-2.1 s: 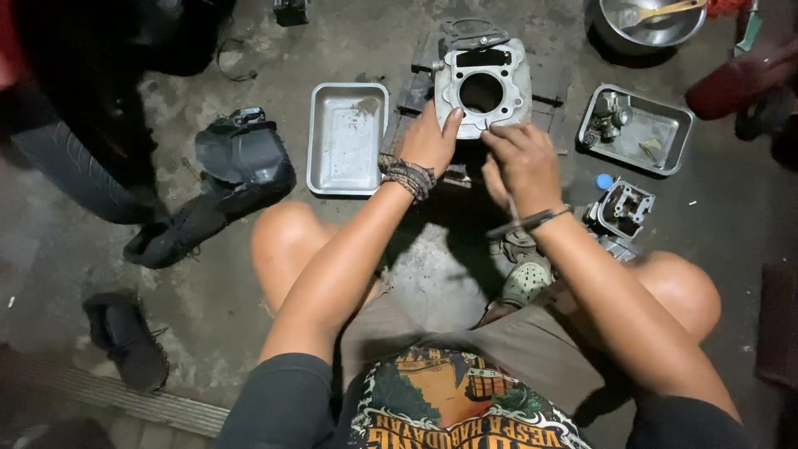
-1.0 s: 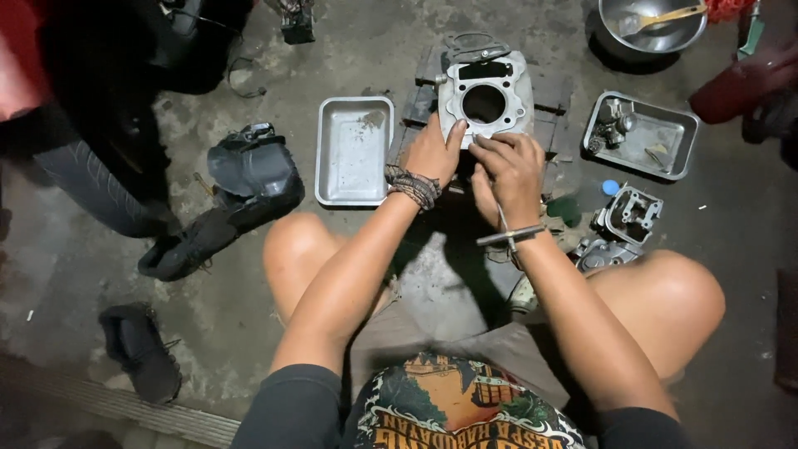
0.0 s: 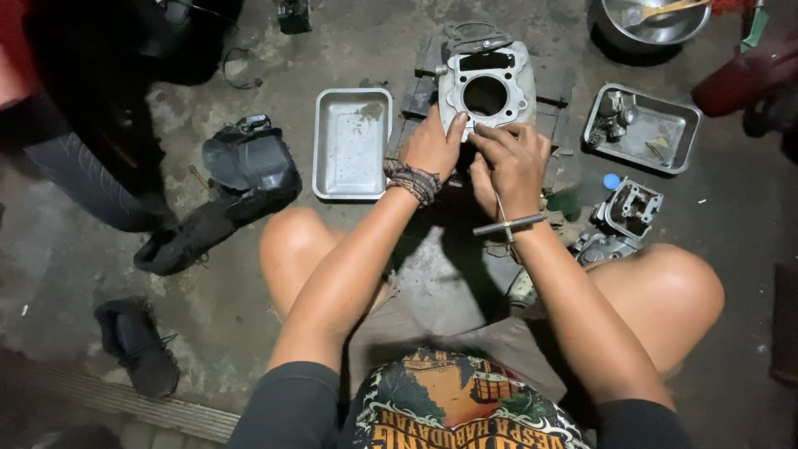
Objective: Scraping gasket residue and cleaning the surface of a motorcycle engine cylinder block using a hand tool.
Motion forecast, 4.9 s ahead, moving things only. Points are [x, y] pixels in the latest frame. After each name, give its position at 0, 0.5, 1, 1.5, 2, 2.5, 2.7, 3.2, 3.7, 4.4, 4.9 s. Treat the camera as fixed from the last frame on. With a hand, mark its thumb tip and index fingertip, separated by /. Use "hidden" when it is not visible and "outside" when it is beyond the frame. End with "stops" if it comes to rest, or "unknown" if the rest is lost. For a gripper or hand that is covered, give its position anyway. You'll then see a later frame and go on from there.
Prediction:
metal T-handle scraper tool: [500, 201] [505, 195] [511, 197] [510, 196] [541, 188] [580, 143] [591, 135] [592, 135] [596, 137] [596, 129] [584, 126]
right hand: [477, 157]/[466, 138] [480, 155]/[468, 137] [487, 155]/[480, 137] [491, 152]/[483, 135] [520, 145]/[508, 132] [542, 121]/[527, 110] [547, 114]/[532, 106] [552, 114]/[536, 112] [551, 116]/[532, 107] [555, 112]/[538, 110] [543, 105]/[533, 104]

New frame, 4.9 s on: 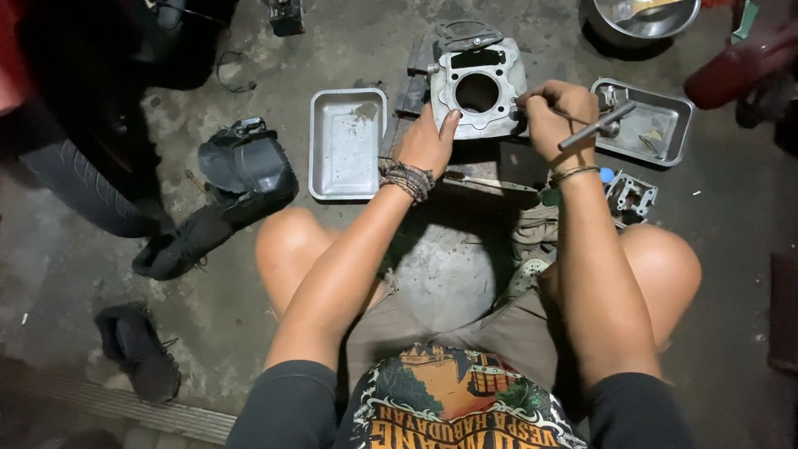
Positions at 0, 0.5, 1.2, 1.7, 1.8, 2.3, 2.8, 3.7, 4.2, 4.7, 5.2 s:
metal T-handle scraper tool: [575, 118] [552, 126] [506, 123] [515, 118] [510, 119] [514, 118] [516, 117] [513, 121] [508, 123] [504, 123] [499, 123]
left hand: [456, 115]/[431, 118] [455, 114]/[433, 117] [447, 113]/[442, 92] stops
right hand: [533, 98]/[524, 98] [518, 94]/[509, 86] [475, 98]/[467, 85] [484, 90]/[475, 77] [475, 95]/[467, 83] [481, 91]/[472, 82] [481, 92]/[472, 81] [480, 94]/[471, 84] [476, 97]/[467, 90] stops

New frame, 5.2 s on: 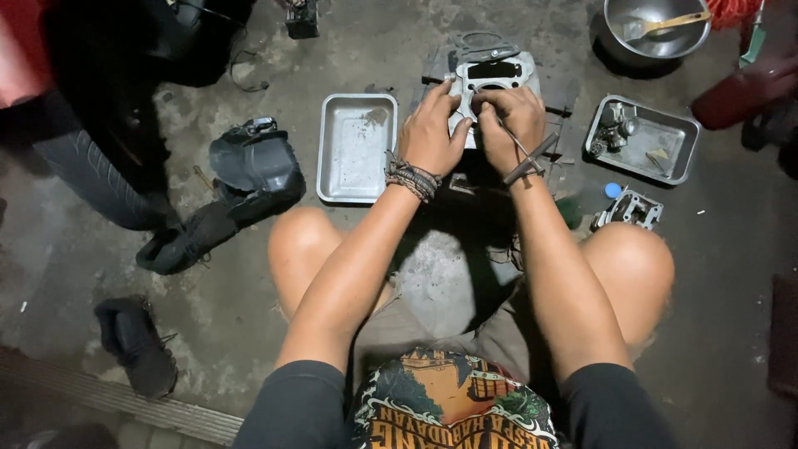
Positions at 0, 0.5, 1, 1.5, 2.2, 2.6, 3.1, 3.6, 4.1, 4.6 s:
metal T-handle scraper tool: [510, 133] [505, 135] [506, 136] [507, 137] [509, 121] [516, 121] [515, 119] [515, 115] stops
right hand: [484, 108]/[476, 104] [481, 110]/[472, 101] [479, 111]/[470, 104] [483, 108]/[476, 101] [482, 98]/[471, 91] [485, 98]/[475, 88] [484, 94]/[474, 82] [486, 90]/[478, 78] stops

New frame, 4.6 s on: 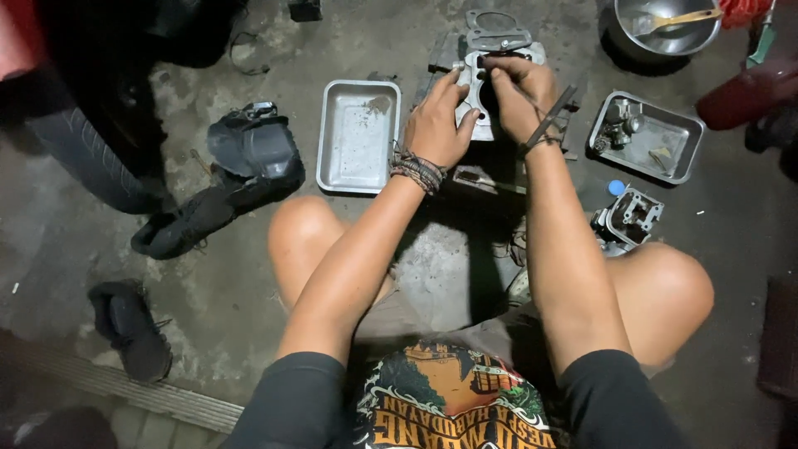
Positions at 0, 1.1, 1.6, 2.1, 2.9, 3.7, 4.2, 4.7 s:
metal T-handle scraper tool: [531, 101] [543, 129] [532, 130] [514, 133] [521, 141] [564, 137] [553, 115] [533, 110]
right hand: [498, 74]/[486, 64] [506, 103]/[494, 94] [499, 106]/[488, 95] [491, 105]/[480, 97] [513, 105]/[509, 90] [543, 104]/[535, 92] [539, 83]/[531, 72] [522, 83]/[517, 71]

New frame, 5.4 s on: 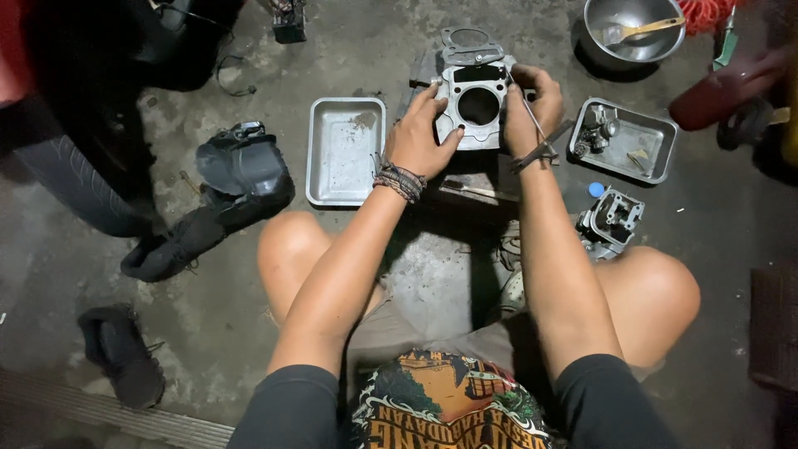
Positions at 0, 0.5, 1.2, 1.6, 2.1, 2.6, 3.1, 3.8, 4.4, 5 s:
metal T-handle scraper tool: [530, 115] [532, 117] [534, 119] [531, 119] [531, 118] [535, 122] [544, 165] [510, 203] [532, 197] [541, 187]
right hand: [515, 91]/[516, 71] [518, 89]/[519, 77] [516, 91]/[513, 78] [512, 90]/[508, 80] [511, 90]/[508, 79] [516, 91]/[514, 82] [528, 134]/[524, 124] [490, 169]/[485, 160] [522, 159]/[517, 151] [527, 149]/[521, 144]

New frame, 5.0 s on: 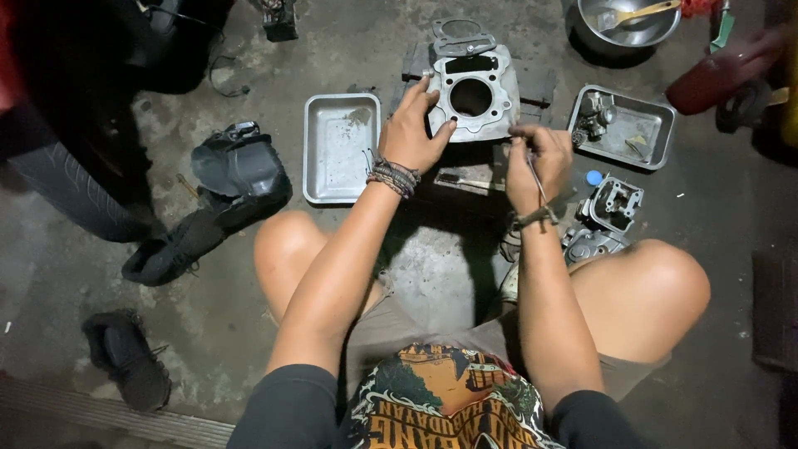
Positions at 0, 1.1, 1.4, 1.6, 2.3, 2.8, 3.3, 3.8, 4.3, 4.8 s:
metal T-handle scraper tool: [535, 176] [537, 165] [531, 171] [534, 173] [540, 163] [542, 162] [532, 163] [548, 154] [552, 160] [544, 156]
left hand: [448, 124]/[436, 97] [449, 122]/[434, 93] [484, 144]/[489, 115] [485, 139]/[484, 120] [489, 142]/[487, 118] [490, 140]/[486, 120] [486, 143]/[485, 119] stops
right hand: [519, 138]/[512, 133] [522, 139]/[516, 131] [517, 139]/[508, 133] [518, 140]/[509, 135] [519, 134]/[512, 121] [520, 135]/[522, 108] [513, 137]/[518, 110] [525, 131]/[529, 101] [522, 130]/[519, 105] [525, 131]/[520, 110]

